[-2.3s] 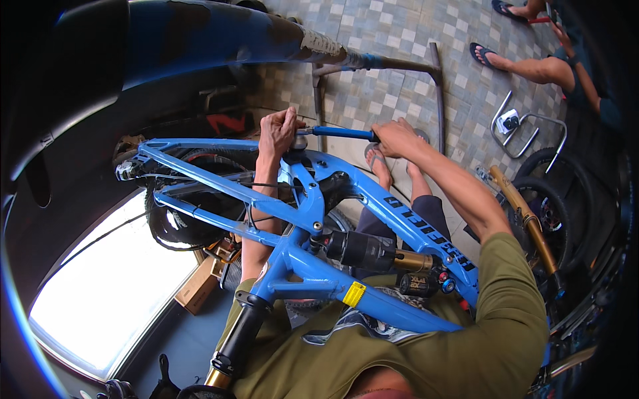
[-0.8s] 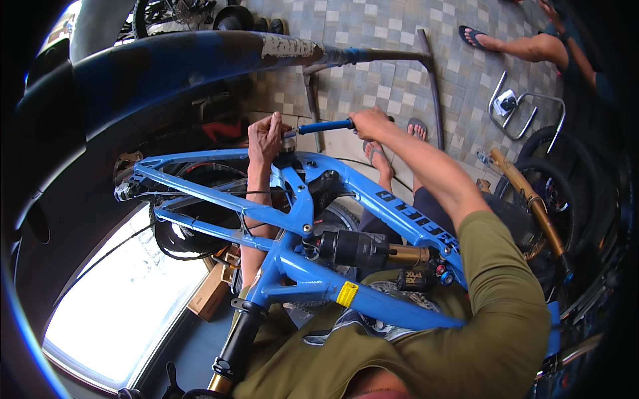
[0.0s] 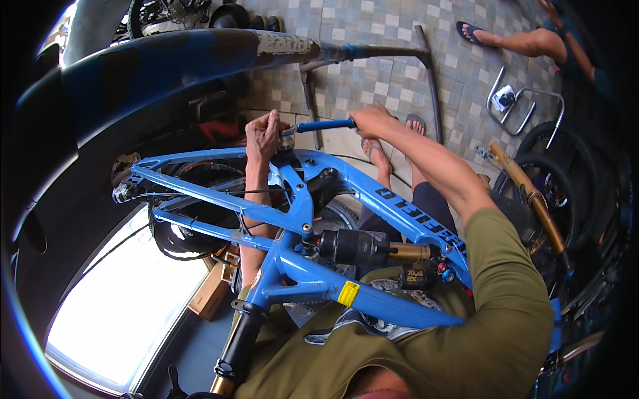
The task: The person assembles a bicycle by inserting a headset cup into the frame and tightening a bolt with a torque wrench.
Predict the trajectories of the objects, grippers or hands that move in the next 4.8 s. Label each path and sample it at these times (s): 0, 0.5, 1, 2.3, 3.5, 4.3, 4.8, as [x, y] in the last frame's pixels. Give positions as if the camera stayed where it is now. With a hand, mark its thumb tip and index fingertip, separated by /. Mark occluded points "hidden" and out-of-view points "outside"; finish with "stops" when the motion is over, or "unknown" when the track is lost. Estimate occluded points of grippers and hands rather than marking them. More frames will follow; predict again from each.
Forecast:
blue torque wrench with black grip: [337, 124] [344, 138] [343, 142] [343, 131] [336, 125] [328, 119] [334, 151]
right hand: [362, 128]/[359, 122] [373, 152]/[373, 139] [371, 163]/[376, 149] [373, 142]/[371, 132] [365, 129]/[362, 125] [352, 126]/[351, 121] [374, 175]/[376, 154]

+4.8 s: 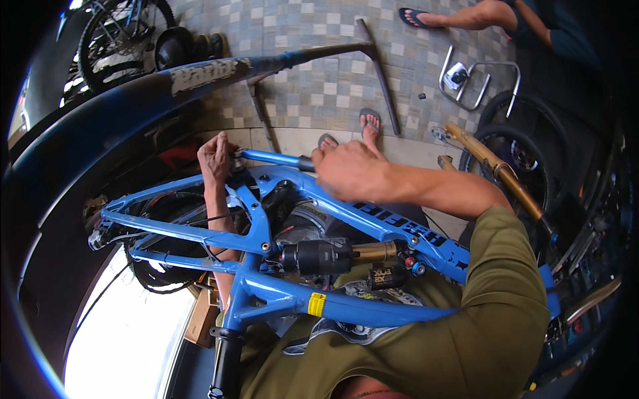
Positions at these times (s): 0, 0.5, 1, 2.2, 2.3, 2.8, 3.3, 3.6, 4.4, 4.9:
blue torque wrench with black grip: [288, 161] [287, 138] [289, 155] [286, 163] [296, 145] [296, 142] [291, 139] [289, 135] [281, 132] [285, 161]
right hand: [330, 178]/[329, 157] [326, 139]/[322, 131] [342, 171]/[333, 152] [334, 177]/[331, 157] [339, 153]/[332, 142] [336, 153]/[334, 140] [326, 141]/[324, 135] [324, 136]/[320, 130] [312, 130]/[311, 128] [323, 180]/[326, 162]

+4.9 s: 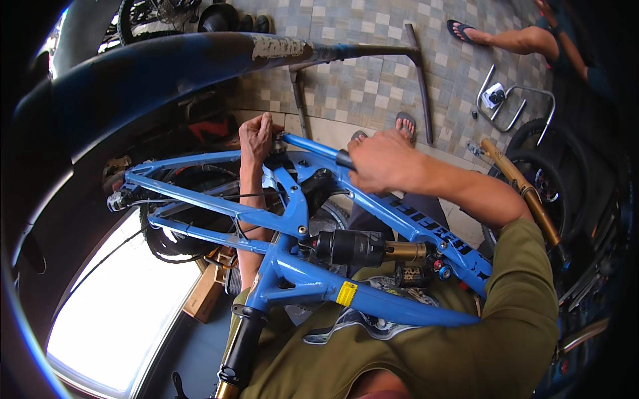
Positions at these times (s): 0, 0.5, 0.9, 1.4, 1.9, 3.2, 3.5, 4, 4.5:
blue torque wrench with black grip: [326, 151] [323, 119] [323, 153] [317, 120] [324, 150] [329, 124] [329, 125] [332, 138] [335, 135]
right hand: [362, 175]/[366, 157] [346, 122]/[342, 118] [357, 179]/[362, 158] [341, 123]/[338, 116] [347, 176]/[362, 159] [353, 130]/[350, 127] [354, 132]/[351, 127] [361, 146]/[363, 143] [363, 149]/[362, 143]

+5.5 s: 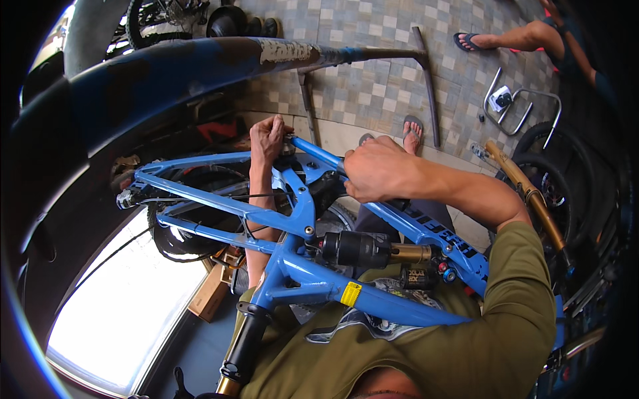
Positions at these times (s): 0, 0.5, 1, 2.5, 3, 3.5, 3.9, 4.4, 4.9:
blue torque wrench with black grip: [330, 160] [322, 128] [333, 155] [340, 131] [340, 147] [330, 133] [335, 152] [335, 135] [339, 138]
right hand: [363, 180]/[372, 170] [348, 129]/[346, 124] [364, 174]/[370, 162] [364, 141]/[362, 133] [367, 159]/[369, 146] [358, 138]/[356, 129] [367, 169]/[366, 158] [364, 137]/[360, 133] [369, 146]/[367, 143]

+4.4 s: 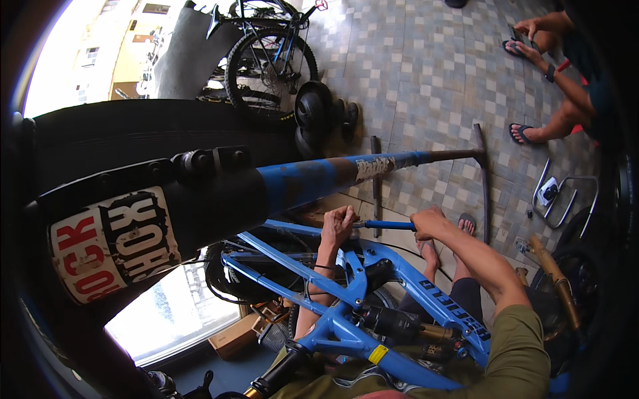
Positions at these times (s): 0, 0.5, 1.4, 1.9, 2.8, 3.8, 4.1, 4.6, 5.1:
blue torque wrench with black grip: [396, 225] [399, 229] [400, 223] [387, 246] [390, 246] [374, 259] [397, 246] [392, 216] [384, 213]
left hand: [352, 206]/[354, 216] [352, 204]/[355, 215] [352, 202]/[354, 213] [352, 203]/[356, 213] [356, 201]/[358, 213] [357, 205]/[359, 220] [362, 202]/[356, 217] [366, 221]/[360, 213] [362, 222]/[353, 215]
right hand: [420, 231]/[417, 226] [423, 239]/[422, 236] [420, 230]/[417, 228] [416, 263]/[421, 250] [415, 268]/[416, 257] [382, 283]/[400, 275] [412, 260]/[421, 249] [409, 219]/[407, 214] [401, 216]/[396, 210]

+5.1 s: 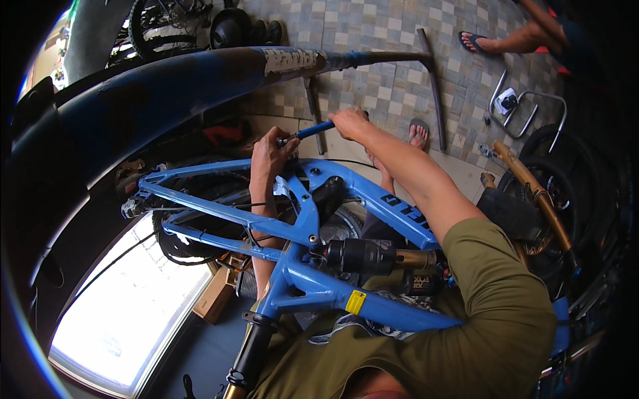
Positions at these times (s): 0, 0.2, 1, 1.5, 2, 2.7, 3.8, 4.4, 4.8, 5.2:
blue torque wrench with black grip: [321, 128] [330, 129] [323, 128] [338, 131] [350, 142] [345, 131] [345, 153] [347, 137] [344, 155] [346, 140]
right hand: [342, 129]/[336, 123] [354, 133]/[346, 128] [341, 125]/[335, 124] [363, 140]/[362, 129] [385, 155]/[385, 140] [372, 138]/[369, 132] [381, 172]/[378, 153] [377, 146]/[373, 131] [376, 172]/[376, 151] [377, 145]/[372, 136]

